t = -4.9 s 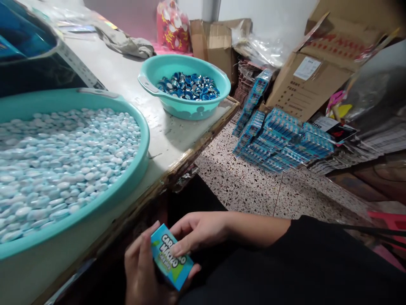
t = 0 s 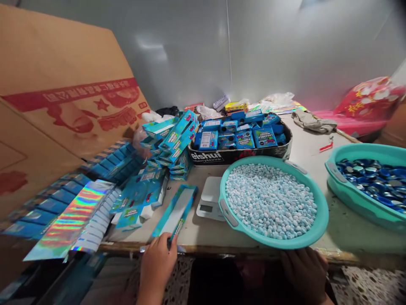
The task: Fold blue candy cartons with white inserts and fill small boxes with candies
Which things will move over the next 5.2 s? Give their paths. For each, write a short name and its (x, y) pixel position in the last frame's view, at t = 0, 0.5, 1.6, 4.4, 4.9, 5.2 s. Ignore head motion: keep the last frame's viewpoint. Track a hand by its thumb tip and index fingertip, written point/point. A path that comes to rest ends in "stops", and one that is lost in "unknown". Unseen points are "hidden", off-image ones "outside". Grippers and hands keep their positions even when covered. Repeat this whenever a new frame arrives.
long blue carton with white insert: (176, 212) (176, 207) (181, 202) (172, 203) stops
left hand: (174, 237)/(174, 234) (184, 215)/(183, 216) (194, 201)/(189, 208) (199, 195)/(198, 197) (199, 195)/(195, 194) (201, 195)/(197, 193)

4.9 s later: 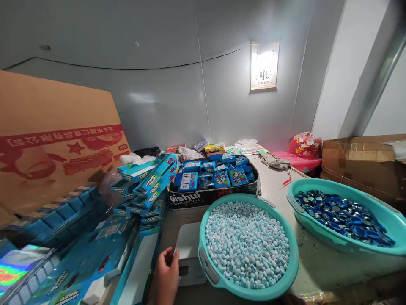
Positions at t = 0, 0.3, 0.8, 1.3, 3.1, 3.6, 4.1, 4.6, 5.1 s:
left hand: (176, 248)/(171, 248) (179, 248)/(173, 247) (186, 267)/(170, 247) (193, 265)/(175, 245) (191, 265)/(179, 251) (191, 263)/(179, 251) (188, 260)/(176, 252) (180, 261)/(175, 252) (172, 262)/(171, 253)

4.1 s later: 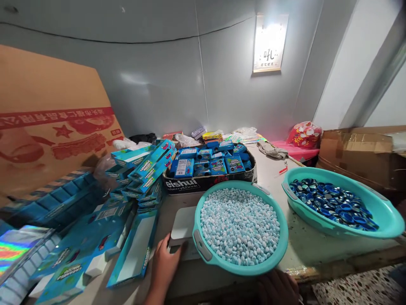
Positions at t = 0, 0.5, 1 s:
left hand: (183, 240)/(172, 233) (175, 241)/(171, 233) (168, 242)/(167, 234)

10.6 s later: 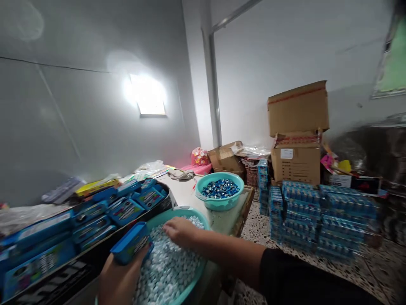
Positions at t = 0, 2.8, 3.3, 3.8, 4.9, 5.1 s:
small blue candy box with round opening: (132, 243) (125, 245) (132, 243) (137, 254) (124, 253) (137, 252)
left hand: (146, 243)/(133, 248) (142, 242)/(122, 246) (133, 239)/(91, 249) (139, 256)/(109, 243) (134, 254)/(122, 244) (141, 255)/(137, 243)
right hand: (162, 233)/(163, 234) (151, 229)/(147, 239) unknown

